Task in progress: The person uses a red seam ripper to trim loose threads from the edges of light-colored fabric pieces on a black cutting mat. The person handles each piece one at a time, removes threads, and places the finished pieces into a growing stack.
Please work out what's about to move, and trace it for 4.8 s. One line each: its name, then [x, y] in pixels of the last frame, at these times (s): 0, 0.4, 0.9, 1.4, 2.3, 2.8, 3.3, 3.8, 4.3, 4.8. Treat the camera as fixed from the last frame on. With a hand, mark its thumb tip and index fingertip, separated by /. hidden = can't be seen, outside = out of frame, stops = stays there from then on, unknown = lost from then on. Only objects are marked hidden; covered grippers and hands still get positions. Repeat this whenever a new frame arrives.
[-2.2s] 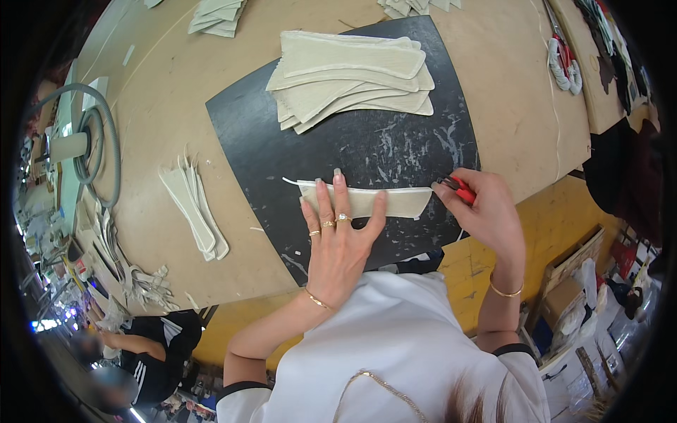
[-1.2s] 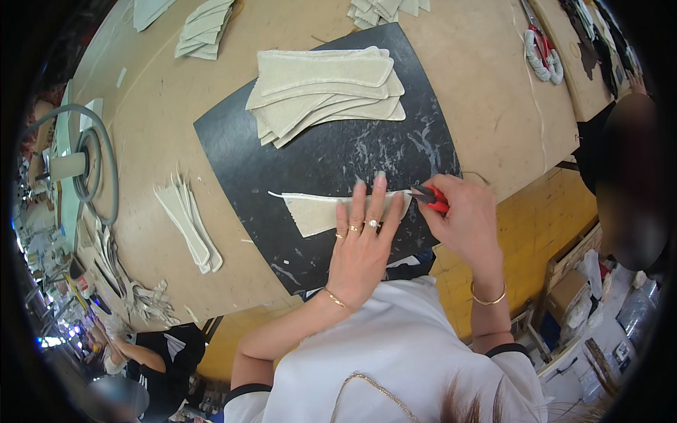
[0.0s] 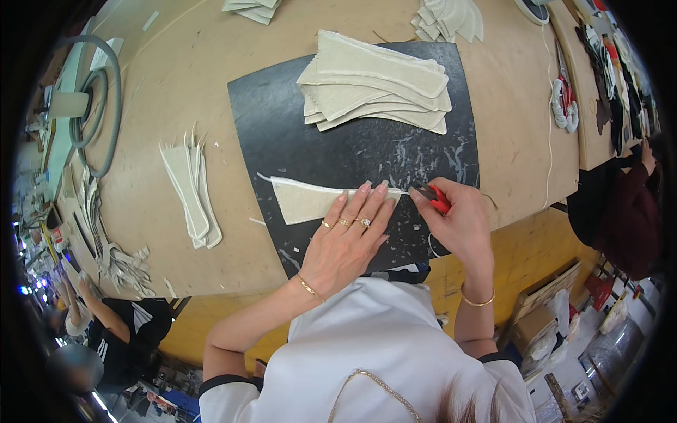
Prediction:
red thread snips: [434, 198] [427, 196] [429, 198] [413, 233] [382, 252] [380, 273] [416, 258] [389, 194] [385, 190] [398, 194]
beige fabric piece: [335, 202] [336, 217] [336, 219] [338, 220] [340, 224] [342, 224] [344, 224] [337, 215] [336, 221] [336, 221]
thin white edging tape: [404, 191] [401, 192] [403, 193] [400, 199] [399, 203] [397, 220] [397, 217] [364, 185] [361, 182] [371, 188]
left hand: [377, 238]/[391, 200] [358, 220]/[389, 198] [358, 221]/[385, 196] [362, 219]/[393, 190] [369, 219]/[388, 190] [363, 210]/[393, 191] [353, 222]/[385, 205] [342, 208]/[351, 178] [344, 215]/[349, 186] [343, 214]/[350, 184]
right hand: [416, 194]/[434, 203] [417, 200]/[424, 190] [417, 197]/[426, 193] [418, 225]/[411, 201] [398, 240]/[398, 209] [396, 264]/[393, 228] [414, 255]/[401, 216] [359, 194]/[387, 203] [366, 189]/[379, 196] [378, 194]/[396, 204]

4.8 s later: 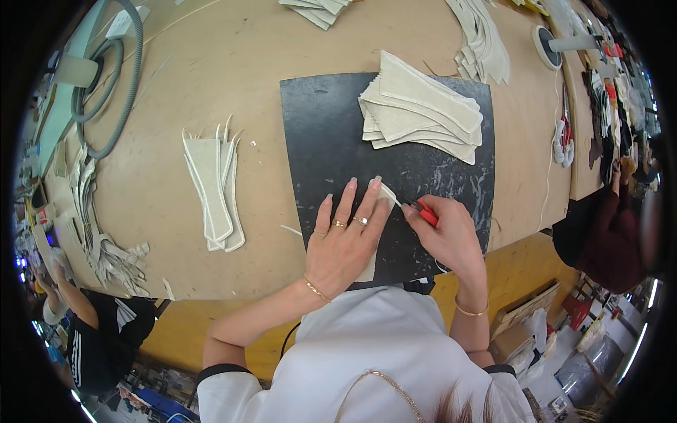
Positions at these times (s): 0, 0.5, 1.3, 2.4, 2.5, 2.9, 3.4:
red thread snips: [424, 213] [413, 215] [479, 199] [392, 185] [397, 195] [399, 216] [398, 214]
beige fabric piece: [364, 233] [363, 232] [373, 225] stops
thin white edging tape: [400, 205] [396, 207] [413, 211] [368, 181] [374, 186] [376, 201] [375, 201]
left hand: [369, 227]/[382, 199] [362, 228]/[390, 198] [346, 226]/[335, 194] [348, 224]/[358, 186] [344, 219]/[357, 184] [339, 216]/[354, 184] [335, 216]/[363, 188]
right hand: [408, 211]/[420, 221] [405, 217]/[416, 217] [448, 199]/[460, 180] [378, 188]/[393, 194] [381, 195]/[395, 202] [387, 223]/[395, 222] [383, 217]/[398, 223]

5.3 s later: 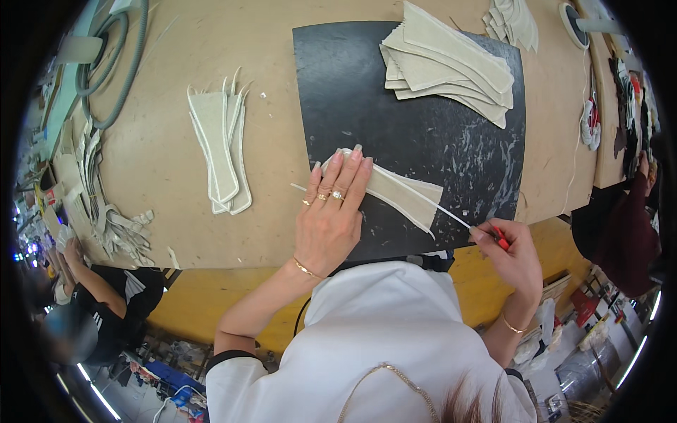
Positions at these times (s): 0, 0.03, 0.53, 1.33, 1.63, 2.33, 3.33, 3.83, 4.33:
red thread snips: [499, 239] [500, 238] [500, 224] [509, 204] [507, 202] [511, 206] [485, 179] [465, 161] [490, 137]
beige fabric piece: [385, 188] [385, 188] [378, 182] [367, 180] [365, 179] [359, 176] [339, 172] [329, 170] [274, 115]
thin white edging tape: [453, 216] [453, 216] [456, 206] [463, 191] [463, 190] [467, 193] [465, 121] [466, 121] [456, 114]
left hand: [346, 205]/[366, 159] [346, 205]/[366, 159] [338, 200]/[379, 166] [358, 204]/[394, 173] [358, 208]/[402, 175] [379, 201]/[422, 175] unknown
right hand: [472, 233]/[474, 239] [475, 235]/[475, 241] [476, 220]/[478, 228] [489, 200]/[495, 210] [485, 198]/[495, 207] [494, 203]/[503, 211] [417, 153]/[425, 132] [444, 151]/[470, 126] [480, 136]/[489, 120]

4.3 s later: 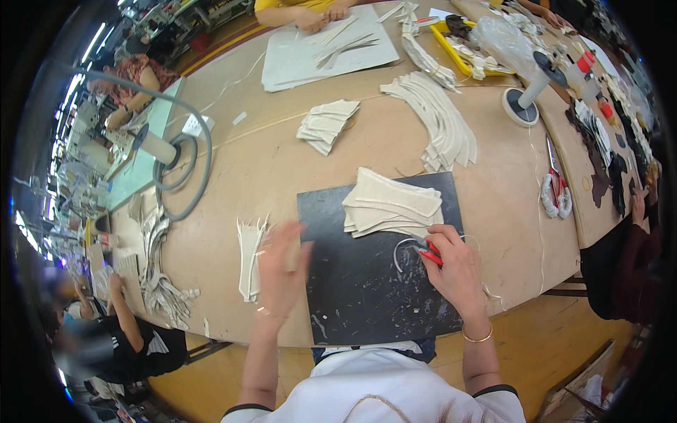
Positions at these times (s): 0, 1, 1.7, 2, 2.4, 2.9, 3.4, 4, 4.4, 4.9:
red thread snips: [431, 253] [414, 254] [467, 303] [422, 331] [427, 320] [432, 309] [437, 299] [504, 326] [401, 321] [397, 323]
beige fabric piece: [291, 249] [250, 259] stops
beige fabric piece: [396, 194] [300, 159] [369, 287] stops
thin white edging tape: [404, 242] [400, 241] [445, 282] [409, 310] [379, 273] [409, 288] [391, 287] [381, 315] [363, 318] [374, 319]
left hand: [308, 247]/[297, 229] [268, 157]/[274, 147] [412, 340]/[420, 323] [389, 307]/[410, 306] [339, 270]/[357, 262] [418, 320]/[423, 312] [385, 315]/[390, 306] [385, 327]/[388, 317] [363, 321]/[362, 304] [365, 323]/[366, 312]
right hand: [421, 254]/[429, 241] [419, 259]/[422, 246] [452, 300]/[457, 285] [413, 323]/[417, 311] [419, 307]/[423, 297] [464, 296]/[464, 291] [418, 302]/[415, 300] [489, 330]/[491, 317] [377, 330]/[375, 312] [375, 331]/[378, 315]

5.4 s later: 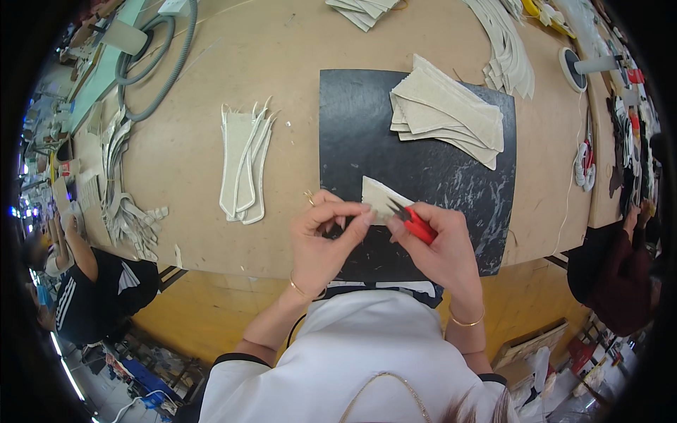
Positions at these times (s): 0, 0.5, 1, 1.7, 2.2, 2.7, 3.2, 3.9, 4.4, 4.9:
red thread snips: [414, 222] [399, 194] [399, 196] [394, 192] [461, 226] [466, 231] [474, 236] [459, 237] [489, 251] [505, 244]
beige fabric piece: [394, 204] [394, 204] [394, 204] [395, 214] [396, 214] [400, 216] [402, 216] stops
thin white edging tape: [381, 214] [372, 184] [370, 185] [378, 189] [415, 209] [422, 215] [429, 218] [428, 218] [445, 230] [459, 230]
left hand: [369, 218]/[366, 208] [358, 182]/[353, 172] [357, 184]/[351, 174] [351, 220]/[371, 186] [342, 220]/[368, 183] [347, 217]/[365, 184] [346, 224]/[388, 200] [369, 246]/[391, 206] [372, 236]/[390, 198] [372, 239]/[394, 199]
right hand: [390, 223]/[408, 234] [384, 192]/[407, 210] [383, 194]/[406, 212] [384, 193]/[403, 206] [442, 224]/[454, 238] [448, 230]/[460, 243] [457, 233]/[468, 248] [442, 239]/[457, 242] [470, 247]/[481, 259] [486, 241]/[493, 253]

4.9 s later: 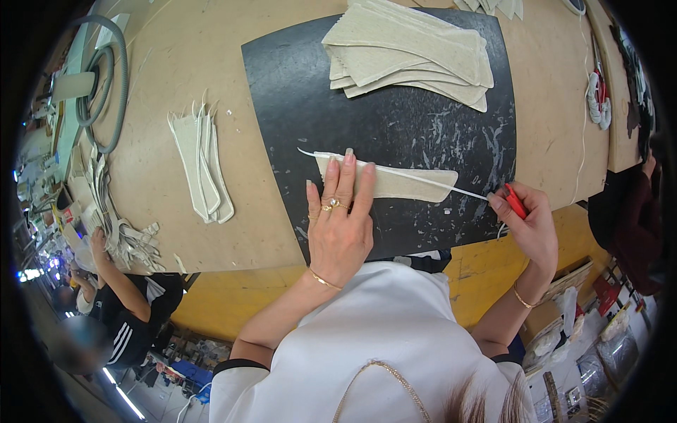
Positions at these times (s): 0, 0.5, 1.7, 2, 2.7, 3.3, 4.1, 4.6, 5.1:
red thread snips: [513, 200] [520, 203] [546, 226] [461, 176] [430, 177] [457, 177] [496, 194] stops
beige fabric piece: [385, 182] [386, 182] [388, 177] [390, 177] [387, 178] [401, 170] [392, 177] [388, 181] [383, 182]
thin white edging tape: [454, 188] [458, 190] [465, 183] [439, 171] [409, 169] [426, 165] [449, 182] [455, 185] [457, 185]
left hand: [355, 211]/[367, 164] [353, 205]/[395, 172] [377, 209]/[420, 177] [375, 213]/[398, 170] [383, 222]/[394, 173] [398, 211]/[408, 174] [381, 221]/[403, 178] [377, 215]/[388, 166] [373, 210]/[396, 173]
right hand: [490, 198]/[500, 210] [497, 203]/[505, 211] [521, 214]/[531, 185] [438, 187]/[446, 163] [417, 183]/[444, 192] [439, 179]/[460, 186] [474, 196]/[491, 208] [478, 194]/[491, 204] [476, 191]/[491, 202]

